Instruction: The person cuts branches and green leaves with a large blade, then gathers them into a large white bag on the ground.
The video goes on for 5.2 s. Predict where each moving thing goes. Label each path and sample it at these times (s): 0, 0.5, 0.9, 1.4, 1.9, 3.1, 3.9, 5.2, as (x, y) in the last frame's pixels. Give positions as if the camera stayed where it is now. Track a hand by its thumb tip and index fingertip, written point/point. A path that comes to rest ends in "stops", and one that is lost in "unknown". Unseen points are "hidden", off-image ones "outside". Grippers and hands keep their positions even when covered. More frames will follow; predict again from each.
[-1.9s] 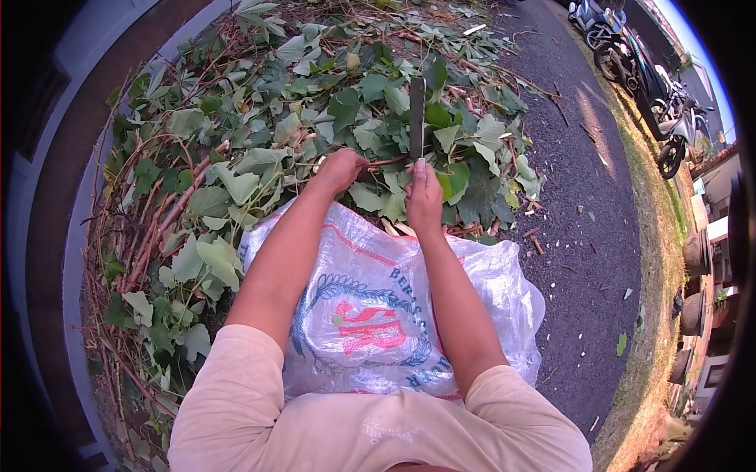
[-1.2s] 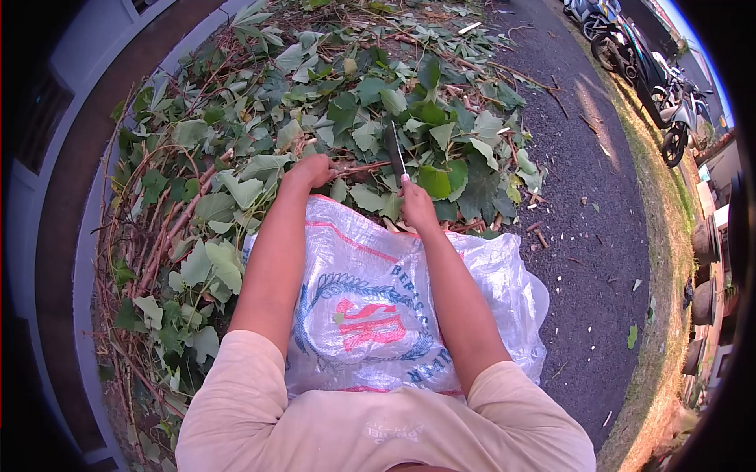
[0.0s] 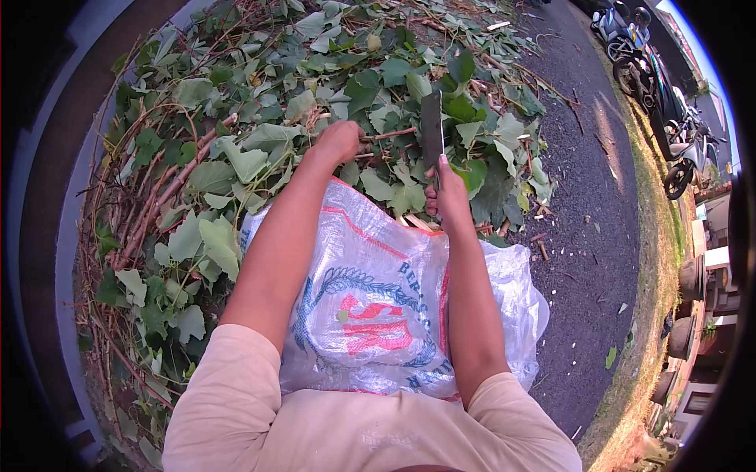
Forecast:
large cleaver: (432, 136) (422, 129) (421, 149) (414, 153) (483, 102) (461, 118) (411, 155) (416, 146)
short brown stick: (380, 137) (389, 150) (376, 150) (372, 152) (381, 149) hidden hidden hidden
left hand: (352, 144)/(359, 138) (367, 155)/(373, 150) (359, 148)/(358, 146) (359, 152)/(356, 149) (376, 151)/(372, 150) (391, 150)/(395, 132) (338, 164)/(336, 155) (237, 235)/(234, 205)
right hand: (441, 159)/(428, 178) (426, 165)/(419, 182) (432, 167)/(418, 189) (422, 174)/(414, 194) (471, 163)/(446, 166) (470, 148)/(445, 164) (424, 168)/(409, 188) (424, 166)/(408, 183)

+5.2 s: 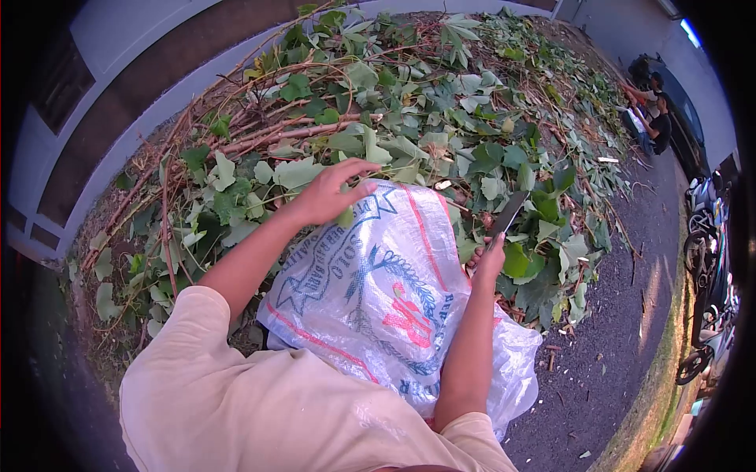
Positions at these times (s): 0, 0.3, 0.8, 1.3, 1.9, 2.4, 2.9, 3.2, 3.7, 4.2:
large cleaver: (507, 217) (508, 216) (512, 215) (503, 217) (492, 226) (491, 218) (498, 213) (507, 216) (527, 216) (582, 229)
white printed woven sack: (396, 301) (381, 303) (388, 310) (381, 322) (381, 310) (395, 312) stops
green leafy vine: hidden hidden hidden (304, 185) (304, 185) (304, 185) (325, 104) (343, 20) outside (456, 199)
left hand: (372, 188)/(378, 169) (322, 227)/(325, 213) (407, 191)/(398, 220) (363, 205)/(379, 244) (335, 238)/(347, 253) (282, 201)/(283, 179) (273, 116)/(273, 121) (309, 26)/(301, 31) outside (459, 194)/(444, 190)

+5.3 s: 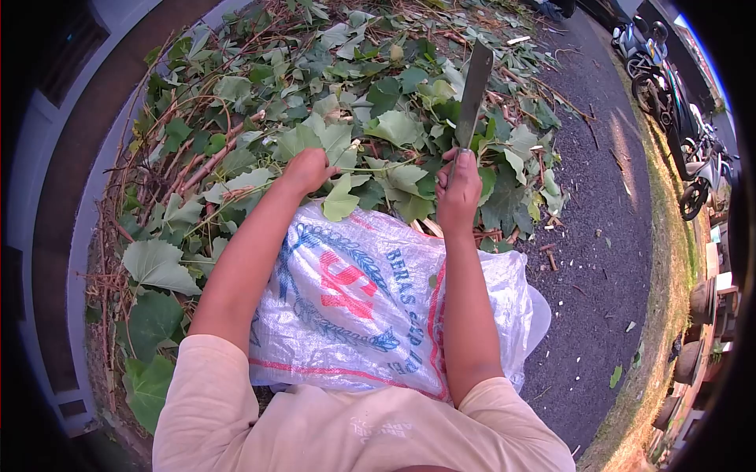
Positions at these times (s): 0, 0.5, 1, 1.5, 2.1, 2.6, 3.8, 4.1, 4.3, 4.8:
large cleaver: (470, 101) (457, 95) (407, 161) (459, 135) (427, 152) (415, 152) (413, 158) (413, 160) (402, 159) (409, 152)
green leafy vine: (343, 171) (355, 160) (354, 163) (298, 143) (203, 283) stops
long reddish-brown branch: (143, 348) (143, 348) (143, 348) (143, 348) (143, 348) (191, 376) (127, 387) (114, 388) (140, 415) hidden
left hand: (336, 171)/(321, 172) (361, 160)/(343, 164) (351, 162)/(341, 163) (296, 149)/(289, 147) (183, 369)/(155, 352) (196, 397)/(190, 397) unknown
right hand: (461, 154)/(443, 163) (455, 150)/(433, 161) (419, 180)/(410, 204) (462, 164)/(443, 179) (434, 171)/(422, 186) (425, 172)/(414, 187) unknown

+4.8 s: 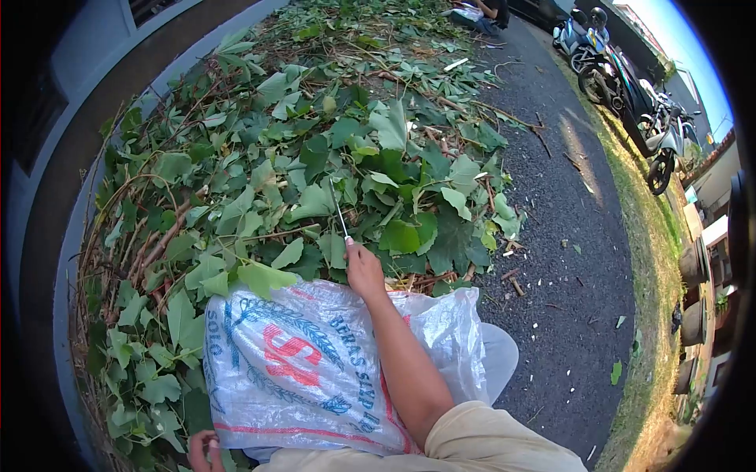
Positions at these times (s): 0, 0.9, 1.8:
left hand: (194, 436)/(190, 429) (198, 369)/(193, 365) (198, 388)/(194, 386)

